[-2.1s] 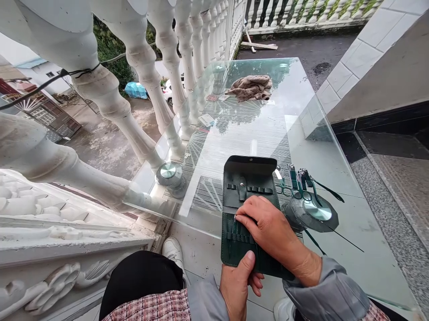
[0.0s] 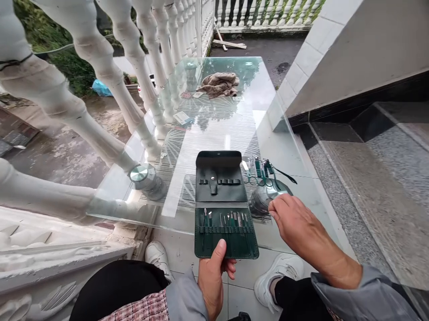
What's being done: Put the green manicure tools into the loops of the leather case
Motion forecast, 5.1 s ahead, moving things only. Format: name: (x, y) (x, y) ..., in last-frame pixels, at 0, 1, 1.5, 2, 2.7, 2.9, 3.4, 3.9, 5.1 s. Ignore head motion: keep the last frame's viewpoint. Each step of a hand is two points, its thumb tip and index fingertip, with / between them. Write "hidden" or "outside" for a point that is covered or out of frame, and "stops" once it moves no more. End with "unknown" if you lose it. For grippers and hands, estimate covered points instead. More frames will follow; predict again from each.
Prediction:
green cuticle pusher: (278, 225) (275, 254) (278, 241) (227, 217) (219, 213) (218, 213) (217, 223) hidden hidden
left hand: (225, 239)/(230, 250) (227, 242)/(234, 252) (228, 243)/(235, 255) (226, 243)/(233, 252) (227, 243)/(232, 253) (228, 244)/(231, 254) (228, 244)/(230, 257) (221, 242)/(229, 253) (217, 243)/(223, 252)
right hand: (275, 210)/(275, 216) (284, 254)/(275, 250) (281, 241)/(280, 234) (229, 205)/(231, 200) (219, 199)/(219, 201) (219, 199)/(218, 202) (218, 208)/(216, 215) (225, 201)/(219, 203) (227, 206)/(217, 204)

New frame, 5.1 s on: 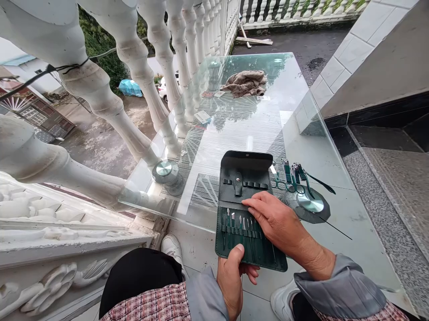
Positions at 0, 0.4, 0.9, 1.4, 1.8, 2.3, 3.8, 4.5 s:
thin needle-like manicure tool: (339, 230) (339, 230) (337, 227) (335, 225) (335, 223) (318, 204) (242, 212) (241, 222)
left hand: (241, 244)/(246, 254) (253, 248)/(255, 262) (253, 248)/(253, 255) (258, 252)/(255, 259) (258, 252)/(254, 257) (259, 253)/(253, 256) (246, 242)/(252, 255) (248, 243)/(256, 263)
right hand: (254, 207)/(242, 204) (268, 210)/(258, 204) (328, 207)/(326, 205) (325, 215)/(329, 223) (327, 214)/(332, 222) (317, 207)/(308, 199) (245, 203)/(240, 198) (243, 207)/(238, 209)

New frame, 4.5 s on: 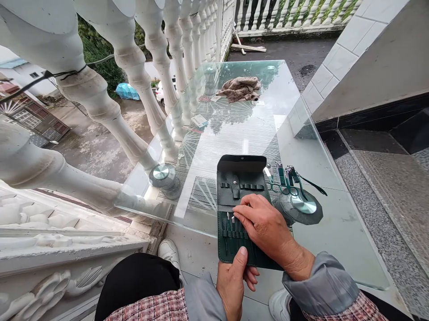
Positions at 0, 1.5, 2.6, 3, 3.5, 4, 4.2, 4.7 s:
left hand: (244, 246)/(252, 266) (248, 249)/(249, 261) (250, 256)/(252, 265) (262, 270)/(258, 270) (273, 274)/(266, 272) (267, 264)/(266, 278) (266, 263)/(265, 278) (269, 267)/(264, 277)
right hand: (239, 210)/(234, 212) (247, 214)/(234, 219) (255, 216)/(237, 212) (280, 210)/(262, 199) (282, 216)/(264, 205) (248, 219)/(237, 208) (234, 220)/(224, 210) (232, 223)/(222, 216)

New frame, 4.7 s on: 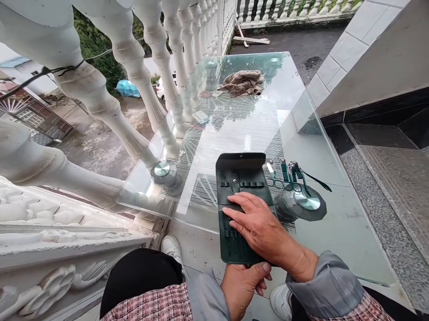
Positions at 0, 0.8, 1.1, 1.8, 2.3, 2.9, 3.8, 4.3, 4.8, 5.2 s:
left hand: (271, 262)/(266, 273) (277, 266)/(272, 271) (279, 265)/(273, 271) (281, 264)/(274, 273) (282, 268)/(274, 269) (281, 258)/(283, 274) unknown
right hand: (234, 219)/(223, 212) (293, 205)/(286, 197) (278, 226)/(268, 214) (268, 226)/(256, 211) (283, 216)/(271, 201) (276, 233)/(269, 206) (330, 165)/(326, 165) (304, 182)/(311, 191) (313, 183)/(315, 192) (313, 184)/(317, 191)

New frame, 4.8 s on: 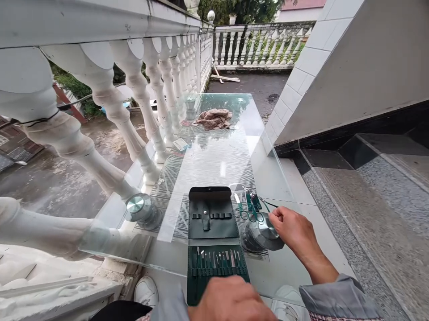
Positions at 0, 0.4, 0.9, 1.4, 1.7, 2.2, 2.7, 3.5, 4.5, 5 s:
green cuticle nippers: (266, 204) (267, 205) (267, 206) (275, 198) (237, 222) (213, 236) (233, 231) (237, 229) (229, 226) (228, 219)
left hand: (263, 310)/(274, 309) (207, 235)/(213, 233) (203, 234)/(207, 234) (210, 238)/(214, 233) (226, 251)/(222, 220) (217, 235)/(221, 229) (211, 238)/(211, 219) (208, 241)/(213, 239) (208, 243)/(212, 239) (210, 245)/(213, 239)
right hand: (273, 215)/(276, 224) (273, 216)/(277, 223) (272, 216)/(275, 224) (275, 210)/(278, 218) (241, 236)/(242, 243) (221, 255)/(223, 229) (242, 247)/(244, 231) (236, 243)/(243, 227) (238, 236)/(236, 228) (238, 223)/(235, 221)

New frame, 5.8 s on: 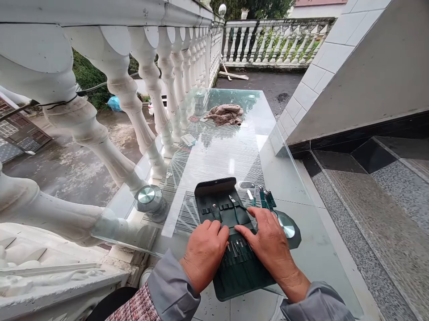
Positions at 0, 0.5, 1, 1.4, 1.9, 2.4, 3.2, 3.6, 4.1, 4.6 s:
dark green leather manicure case: (231, 232) (231, 232) (232, 232) (232, 248) stops
green cuticle nippers: (237, 209) (238, 210) (238, 209) (240, 221) stops
green nail clipper: (271, 200) (271, 200) (271, 200) (271, 200) (271, 200) (271, 200) (271, 200) (269, 199) (269, 198) (264, 189)
left hand: (225, 241)/(226, 237) (224, 240)/(225, 239) (226, 244)/(226, 248) (228, 247)/(226, 252) (229, 248)/(234, 244) (231, 248)/(237, 240) (228, 249)/(234, 242) (230, 250)/(231, 248) (229, 252)/(231, 250) (229, 252)/(231, 246)
right hand: (238, 223)/(247, 210) (239, 222)/(246, 211) (250, 224)/(249, 224) (254, 233)/(252, 233) (257, 229)/(256, 229) (255, 229)/(254, 226) (263, 219)/(263, 216) (262, 201)/(264, 203) (261, 198)/(266, 200) (263, 195)/(266, 201)

